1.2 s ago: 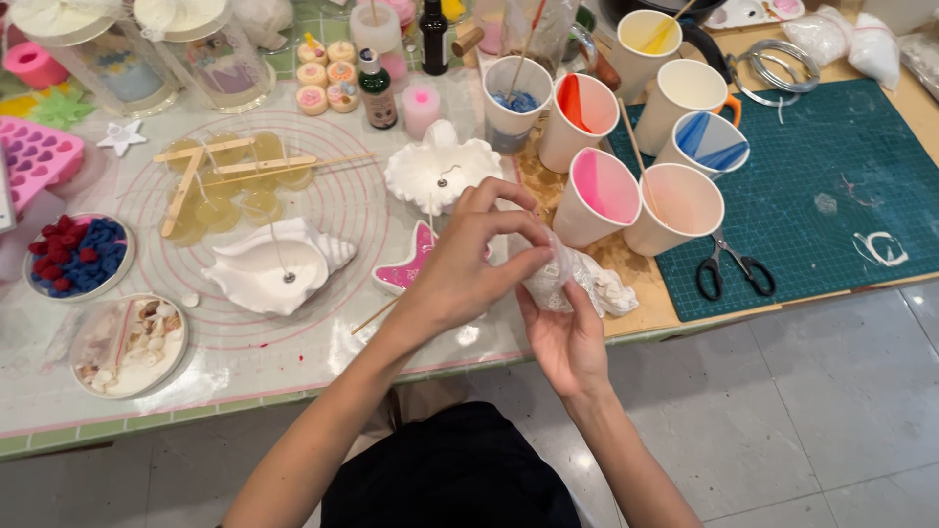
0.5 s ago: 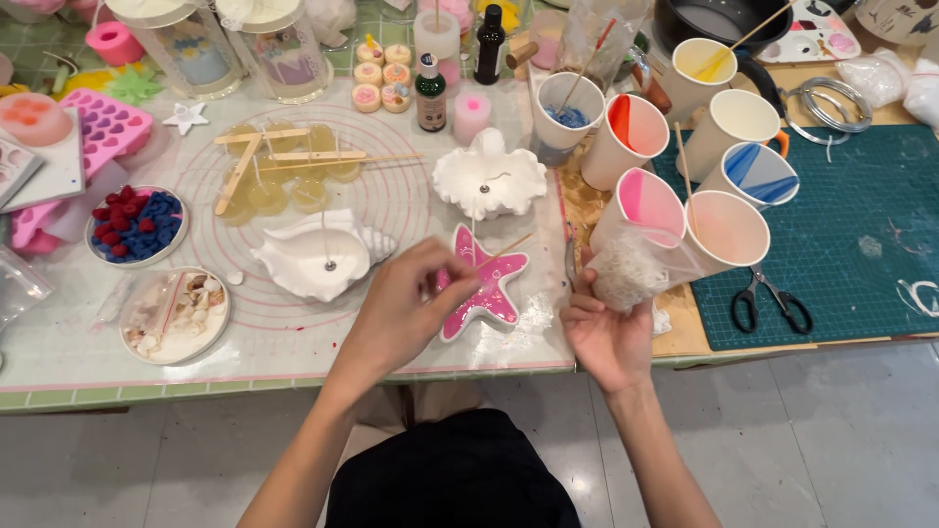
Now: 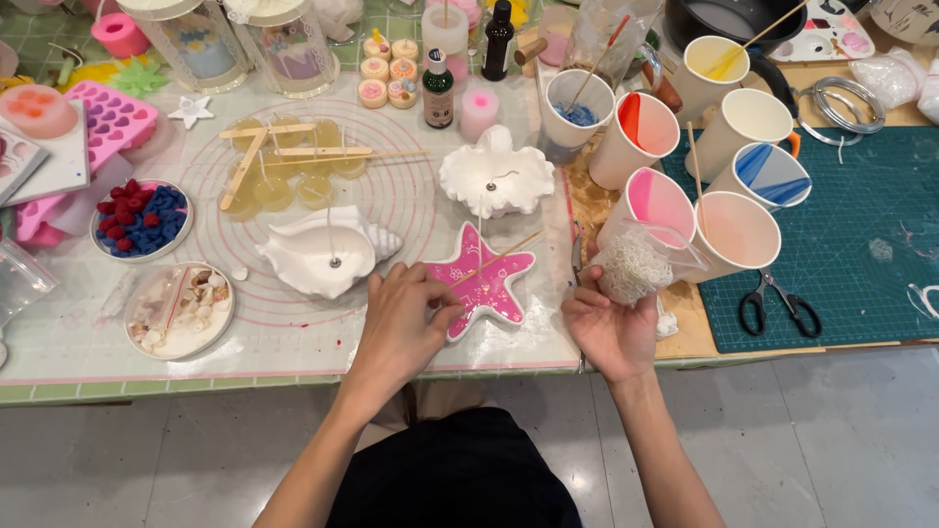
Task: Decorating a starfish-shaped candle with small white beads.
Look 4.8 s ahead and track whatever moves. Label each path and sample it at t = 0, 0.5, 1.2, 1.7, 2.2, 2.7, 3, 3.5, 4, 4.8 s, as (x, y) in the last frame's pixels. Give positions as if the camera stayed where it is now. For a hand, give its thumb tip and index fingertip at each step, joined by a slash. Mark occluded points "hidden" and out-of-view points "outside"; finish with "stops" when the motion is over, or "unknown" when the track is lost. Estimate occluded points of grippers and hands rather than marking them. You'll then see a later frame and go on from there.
clear plastic bag of white beads: (637, 265) (634, 268) (635, 268) (632, 265) (633, 265) (629, 263) (608, 271) (591, 267) (583, 265) (580, 273)
left hand: (459, 313)/(455, 309) (487, 286)/(483, 282) (487, 281)/(481, 277) (494, 283)/(488, 276) (491, 283)/(488, 276) (477, 276)/(491, 270) (479, 243)/(496, 232) (577, 259)/(586, 247) (539, 245)/(558, 229) (528, 268)/(565, 258)
right hand: (655, 273)/(593, 246) (653, 273)/(592, 248) (653, 272)/(590, 247) (656, 275)/(591, 246) (655, 275)/(591, 247) (654, 275)/(591, 246) (633, 276)/(588, 254) (624, 277)/(584, 259) (605, 281)/(596, 238) (584, 300)/(615, 239)

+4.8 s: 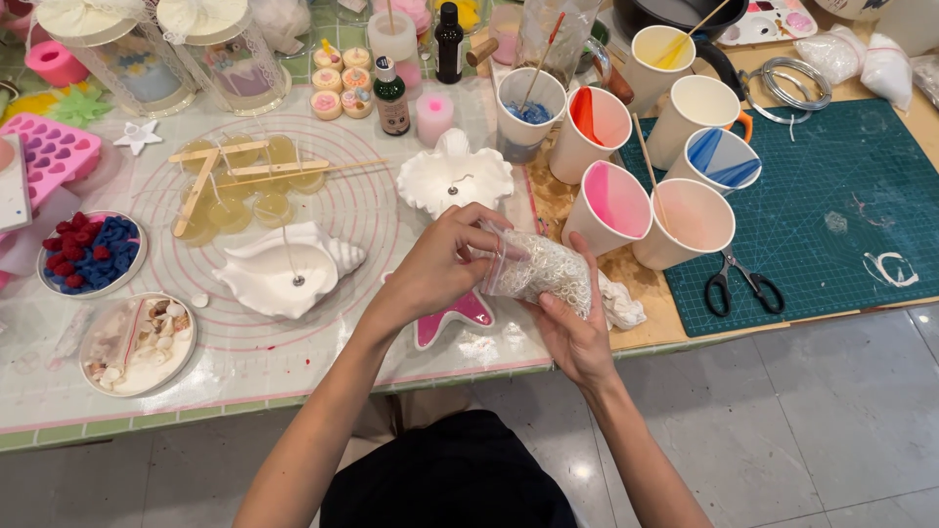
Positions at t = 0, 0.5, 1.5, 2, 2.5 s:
clear plastic bag of white beads: (540, 271) (536, 275) (539, 287) (549, 287) (557, 283)
left hand: (488, 271)/(522, 258) (494, 257)/(535, 231) (502, 282)/(532, 269) (516, 287)/(541, 271) (522, 297)/(535, 271)
right hand: (546, 297)/(572, 234) (527, 323)/(560, 229) (537, 316)/(549, 273) (544, 311)/(560, 281) (548, 303)/(568, 281)

